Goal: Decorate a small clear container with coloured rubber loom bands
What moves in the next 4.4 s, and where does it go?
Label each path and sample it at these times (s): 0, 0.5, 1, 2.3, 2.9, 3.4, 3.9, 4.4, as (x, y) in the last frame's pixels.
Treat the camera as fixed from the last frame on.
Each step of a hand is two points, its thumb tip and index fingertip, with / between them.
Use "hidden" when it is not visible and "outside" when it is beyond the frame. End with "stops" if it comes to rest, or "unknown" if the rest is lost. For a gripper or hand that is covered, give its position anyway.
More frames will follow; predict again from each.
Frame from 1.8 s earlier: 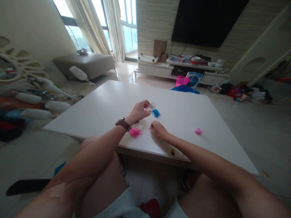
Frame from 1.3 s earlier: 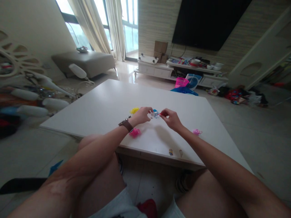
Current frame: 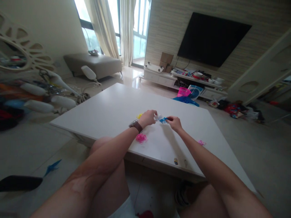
small clear bottle: (156, 118) (160, 125) (162, 125) (163, 124) (158, 116) (156, 116) (161, 125) (155, 115)
single blue loom band: hidden (166, 139) (166, 139) (166, 139) (166, 139) (162, 129) (168, 124) hidden
left hand: (153, 122)/(157, 117) (159, 129)/(163, 124) (160, 130)/(164, 124) (163, 127)/(163, 122) (160, 119)/(158, 114) (155, 122)/(157, 117) (158, 129)/(162, 124) (157, 118)/(156, 113)
right hand: (165, 120)/(165, 119) (168, 126)/(166, 126) (168, 124)/(167, 124) (176, 118)/(175, 118) (162, 133)/(161, 134) (162, 130)/(161, 131) (165, 124)/(166, 125) (168, 123)/(168, 123)

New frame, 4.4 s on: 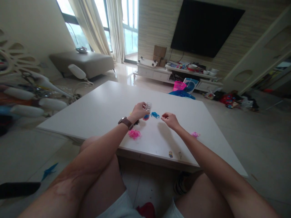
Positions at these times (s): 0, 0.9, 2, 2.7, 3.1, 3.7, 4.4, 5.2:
small clear bottle: (147, 111) (148, 108) (155, 122) (157, 122) (158, 122) (147, 107) (146, 106) (157, 121)
bunch of blue loom bands: (156, 115) (157, 116) (160, 122) (160, 120) hidden hidden hidden hidden
bunch of blue loom bands: hidden (153, 113) (153, 113) (153, 113) (153, 113) (153, 113) (151, 113) (163, 117)
left hand: (149, 113)/(148, 108) (147, 114)/(148, 109) (154, 126)/(158, 121) (158, 127)/(161, 121) (160, 126)/(162, 121) (150, 109)/(148, 104) (148, 109)/(147, 104) (155, 125)/(158, 119)
right hand: (161, 117)/(161, 118) (160, 117)/(159, 118) (162, 122)/(161, 123) (163, 117)/(162, 114) (167, 113)/(167, 111) (157, 119)/(158, 116) (152, 114)/(151, 115) (165, 119)/(163, 118)

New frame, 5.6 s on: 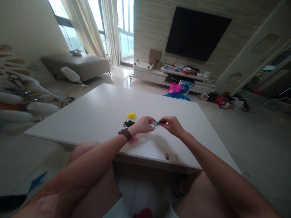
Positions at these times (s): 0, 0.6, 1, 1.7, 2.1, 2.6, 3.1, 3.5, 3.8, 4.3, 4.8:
small clear bottle: (153, 125) (154, 127) (155, 126) (155, 124) (157, 125) (143, 109) (141, 107) (143, 110) (150, 122) (154, 126) (153, 126)
bunch of pink loom bands: hidden hidden hidden hidden hidden (132, 137) (133, 136) (146, 129) (162, 121) (160, 125) (158, 125)
left hand: (153, 129)/(156, 124) (155, 131)/(158, 125) (156, 129)/(158, 123) (158, 128)/(160, 123) (159, 130)/(162, 125) (146, 111)/(143, 106) (144, 110)/(142, 105) (143, 116)/(144, 110) (147, 126)/(151, 120) (153, 131)/(156, 125) (153, 130)/(156, 124)
right hand: (160, 124)/(158, 124) (161, 122)/(160, 123) (161, 120)/(160, 122) (159, 126)/(159, 125) (158, 131)/(157, 129) (146, 138)/(146, 134) (132, 137)/(130, 137) (145, 129)/(144, 131) (160, 122)/(160, 121) (159, 125)/(159, 126) (159, 124)/(159, 126)

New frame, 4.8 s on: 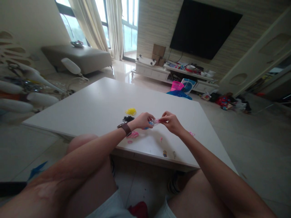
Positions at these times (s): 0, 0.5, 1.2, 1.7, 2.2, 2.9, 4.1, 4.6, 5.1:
small clear bottle: (153, 122) (153, 124) (154, 122) (152, 113) (153, 119) (153, 126) (155, 130) (149, 114) (141, 103)
bunch of pink loom bands: (157, 121) (157, 121) (156, 120) (152, 112) (154, 117) (157, 123) hidden hidden hidden
left hand: (152, 127)/(155, 121) (155, 127)/(157, 121) (155, 124)/(156, 119) (154, 117)/(152, 111) unknown
right hand: (159, 121)/(158, 123) (159, 119)/(160, 120) (165, 113)/(163, 114) (162, 140)/(160, 139) (163, 122)/(163, 123) (163, 121)/(160, 123) (160, 123)/(158, 128) (165, 115)/(164, 116) (130, 141)/(134, 134)

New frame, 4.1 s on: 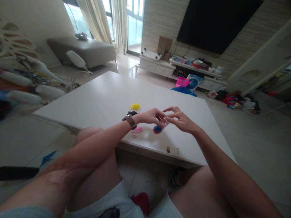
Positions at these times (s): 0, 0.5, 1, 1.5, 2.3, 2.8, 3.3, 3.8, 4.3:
small clear bottle: (160, 126) (154, 110) (146, 98) (146, 99) (155, 115) (156, 118) (157, 113) (148, 100) (146, 98)
bunch of pink loom bands: hidden (139, 129) (136, 129) (139, 130) (163, 116) (160, 116) (156, 110) hidden hidden
bunch of pink loom bands: (137, 130) (137, 130) (137, 130) (137, 130) (137, 130) (137, 130) (137, 130) (137, 130) (126, 126)
left hand: (165, 128)/(167, 124) (157, 111)/(158, 107) (149, 100)/(148, 95) (149, 102)/(147, 97) (152, 119)/(157, 115) (157, 122)/(161, 117) (158, 115)/(158, 110) (149, 103)/(148, 98) (147, 100)/(146, 95)
right hand: (165, 119)/(163, 124) (170, 111)/(170, 112) (134, 136)/(138, 129) (142, 131)/(141, 132) (165, 116)/(164, 116) (162, 115)/(164, 114) (169, 110)/(168, 111) (145, 129)/(143, 128) (134, 123)/(134, 124)

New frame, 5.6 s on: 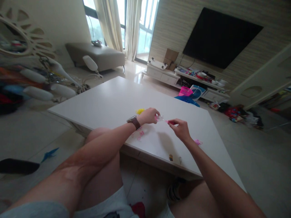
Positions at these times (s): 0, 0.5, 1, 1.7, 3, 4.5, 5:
small clear bottle: (159, 118) (162, 123) (161, 123) (163, 126) (161, 129) (151, 106) (157, 116)
few pink loom bands: (141, 133) (141, 133) (141, 133) (141, 133) (141, 133) (140, 129) (167, 121)
left hand: (155, 121)/(160, 117) (159, 127)/(165, 122) (159, 126)/(165, 122) (165, 129)/(168, 126) (165, 131)/(167, 129) (153, 108)/(154, 103) (153, 121)/(158, 117)
right hand: (168, 123)/(167, 123) (167, 123)/(167, 124) (167, 123)/(164, 124) (170, 120)/(169, 121) (166, 125)/(164, 131) (141, 128)/(138, 129) (166, 121)/(167, 122)

